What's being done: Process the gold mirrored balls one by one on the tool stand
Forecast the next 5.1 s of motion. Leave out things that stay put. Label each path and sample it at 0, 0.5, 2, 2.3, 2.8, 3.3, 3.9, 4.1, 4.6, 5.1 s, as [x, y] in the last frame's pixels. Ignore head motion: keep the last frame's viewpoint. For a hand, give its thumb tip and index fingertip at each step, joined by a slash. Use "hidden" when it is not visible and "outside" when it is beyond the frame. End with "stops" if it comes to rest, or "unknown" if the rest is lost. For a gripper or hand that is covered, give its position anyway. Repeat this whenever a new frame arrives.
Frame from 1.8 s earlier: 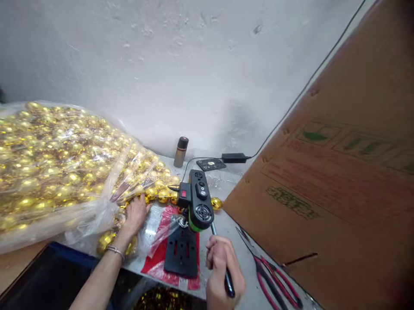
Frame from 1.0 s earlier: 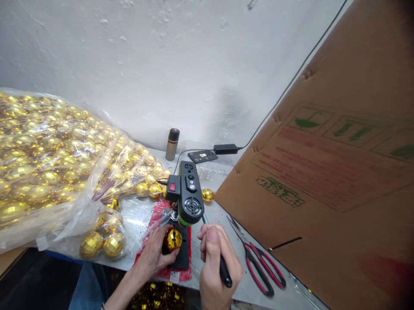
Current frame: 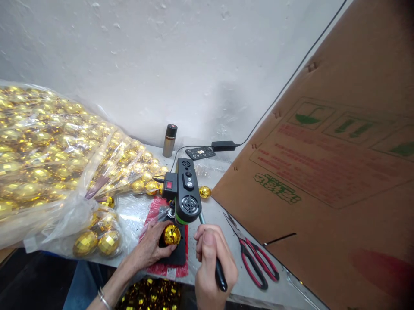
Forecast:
gold mirrored ball: [171, 235] [173, 236] [172, 232] [171, 232] [169, 233] [168, 233] [164, 250] [156, 273] hidden hidden
gold mirrored ball: [138, 186] [138, 186] [138, 186] [138, 186] [138, 186] [138, 186] [138, 186] [138, 186] [138, 187] [153, 223]
drill press lever with black grip: [213, 255] [213, 256] [204, 258] [204, 259] [203, 259] [199, 256] [215, 249] [210, 253] stops
left hand: [171, 246]/[173, 225] [171, 246]/[174, 230] [173, 243]/[174, 226] [173, 243]/[174, 225] [174, 244]/[176, 225] [175, 243]/[176, 225] [168, 263]/[169, 233] [147, 213]/[147, 206] [145, 189]/[143, 183] [160, 221]/[157, 212]
right hand: [211, 231]/[194, 253] [206, 234]/[192, 250] [201, 251]/[187, 260] [201, 249]/[187, 260] [203, 250]/[189, 262] [199, 250]/[186, 261] [207, 226]/[195, 249] [206, 232]/[191, 254] [202, 237]/[188, 256] [206, 235]/[190, 252]

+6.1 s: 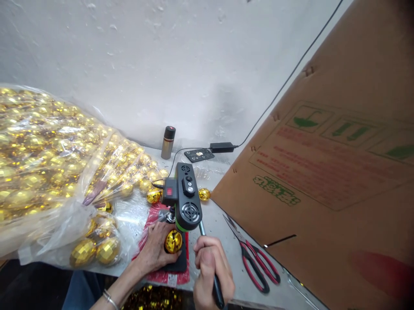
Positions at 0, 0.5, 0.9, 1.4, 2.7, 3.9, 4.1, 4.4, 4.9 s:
gold mirrored ball: [153, 195] [153, 195] [153, 195] [153, 195] [153, 195] [155, 198] [152, 215] [163, 236] [172, 238]
drill press lever with black grip: [211, 266] [207, 263] [205, 263] [205, 262] [199, 261] [211, 261] [214, 261] [216, 257] [214, 262]
left hand: [175, 250]/[176, 232] [174, 252]/[176, 233] [175, 252]/[175, 233] [175, 252]/[176, 232] [176, 250]/[176, 233] [159, 200]/[157, 192] [153, 207]/[154, 207] [168, 235]/[161, 223] [173, 247]/[173, 229]
right hand: [205, 247]/[189, 262] [205, 254]/[189, 272] [207, 256]/[188, 272] [203, 259]/[188, 271] [197, 258]/[186, 270] [208, 240]/[193, 265] [210, 236]/[195, 261] [212, 232]/[197, 257] [210, 239]/[196, 262]

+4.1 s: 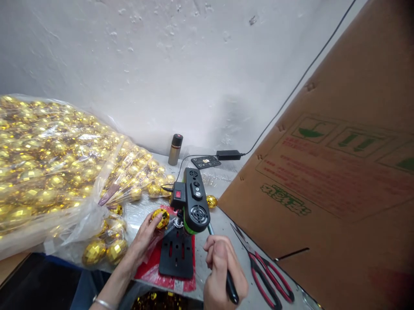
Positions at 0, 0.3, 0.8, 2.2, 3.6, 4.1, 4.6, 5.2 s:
gold mirrored ball: [160, 219] [171, 240] [178, 244] [179, 246] [181, 246] [168, 282] hidden hidden
gold mirrored ball: [153, 190] [153, 190] [153, 190] [153, 190] [153, 190] [153, 190] [157, 197] [176, 244]
drill press lever with black grip: [223, 265] [224, 261] [222, 266] [213, 269] [219, 267] hidden hidden [221, 264]
left hand: [161, 211]/[161, 212] [174, 241]/[168, 229] [179, 254]/[179, 236] [180, 257]/[181, 238] [180, 257]/[181, 237] [154, 211]/[154, 203] [159, 201]/[158, 191] [174, 254]/[178, 231]
right hand: [218, 240]/[203, 265] [220, 236]/[206, 260] [218, 244]/[204, 266] [210, 263]/[197, 276] [214, 254]/[202, 272] unknown

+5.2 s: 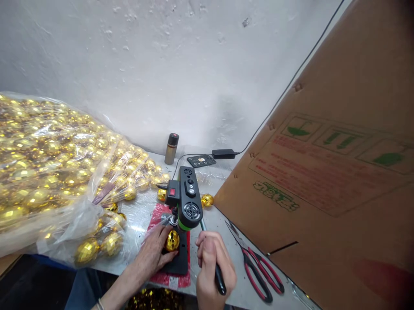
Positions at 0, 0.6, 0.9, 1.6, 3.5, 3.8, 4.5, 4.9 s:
gold mirrored ball: [162, 195] [162, 195] [162, 195] [162, 195] [163, 194] [164, 204] [170, 240] [175, 239]
drill press lever with black grip: [213, 257] [211, 261] [206, 264] [207, 264] hidden [211, 260] [215, 259] [215, 260]
left hand: [170, 251]/[175, 229] [177, 252]/[176, 236] [176, 253]/[178, 235] [177, 254]/[178, 237] [162, 205]/[165, 194] unknown
right hand: [210, 238]/[194, 255] [204, 247]/[192, 262] [203, 254]/[190, 268] [204, 257]/[191, 271] unknown

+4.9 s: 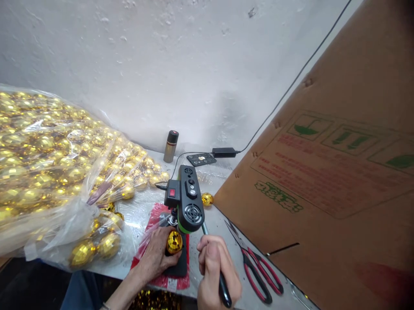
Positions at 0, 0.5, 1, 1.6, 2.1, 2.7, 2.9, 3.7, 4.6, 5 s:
gold mirrored ball: [173, 242] [174, 241] [174, 240] [173, 241] [172, 241] [172, 246] [163, 273] hidden hidden hidden
gold mirrored ball: [116, 221] [116, 221] [116, 221] [116, 221] [116, 221] [116, 221] [116, 221] [124, 216] [146, 242] [146, 238]
drill press lever with black grip: [216, 265] [206, 265] [205, 265] [205, 265] [202, 266] [217, 261] [215, 263] [208, 266] stops
left hand: [175, 250]/[176, 233] [174, 254]/[175, 235] [176, 253]/[174, 239] [176, 254]/[176, 235] [176, 254]/[176, 234] [175, 261]/[175, 234] [163, 261]/[162, 231] [125, 218]/[130, 206] [148, 249]/[152, 229] [141, 248]/[152, 228]
right hand: [210, 243]/[193, 263] [204, 259]/[189, 273] [201, 259]/[189, 273] [206, 259]/[190, 273] [202, 262]/[187, 273] [208, 242]/[197, 261] [210, 239]/[197, 262] [204, 249]/[191, 267] [206, 252]/[191, 270] [207, 251]/[193, 271]

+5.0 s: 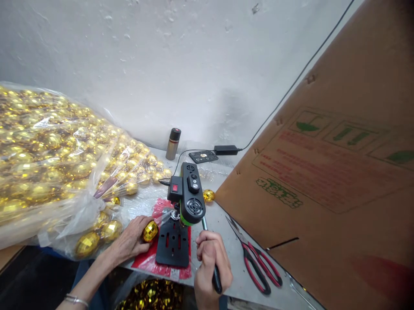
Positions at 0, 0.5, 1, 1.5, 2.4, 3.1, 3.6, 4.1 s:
gold mirrored ball: [150, 231] [153, 229] [155, 226] [171, 233] [176, 235] stops
drill press lever with black grip: [212, 257] [213, 256] [218, 250] [219, 252] [217, 254] [209, 259] stops
left hand: [145, 241]/[156, 223] [150, 235]/[159, 219] [156, 221]/[155, 216] [172, 241]/[170, 224] [177, 246]/[177, 226] [176, 248]/[177, 233] [176, 248]/[177, 232] [177, 247]/[177, 228]
right hand: [210, 242]/[196, 260] [210, 241]/[197, 259] [217, 226]/[201, 249] [215, 228]/[200, 248] [214, 234]/[198, 250] [206, 250]/[192, 262] stops

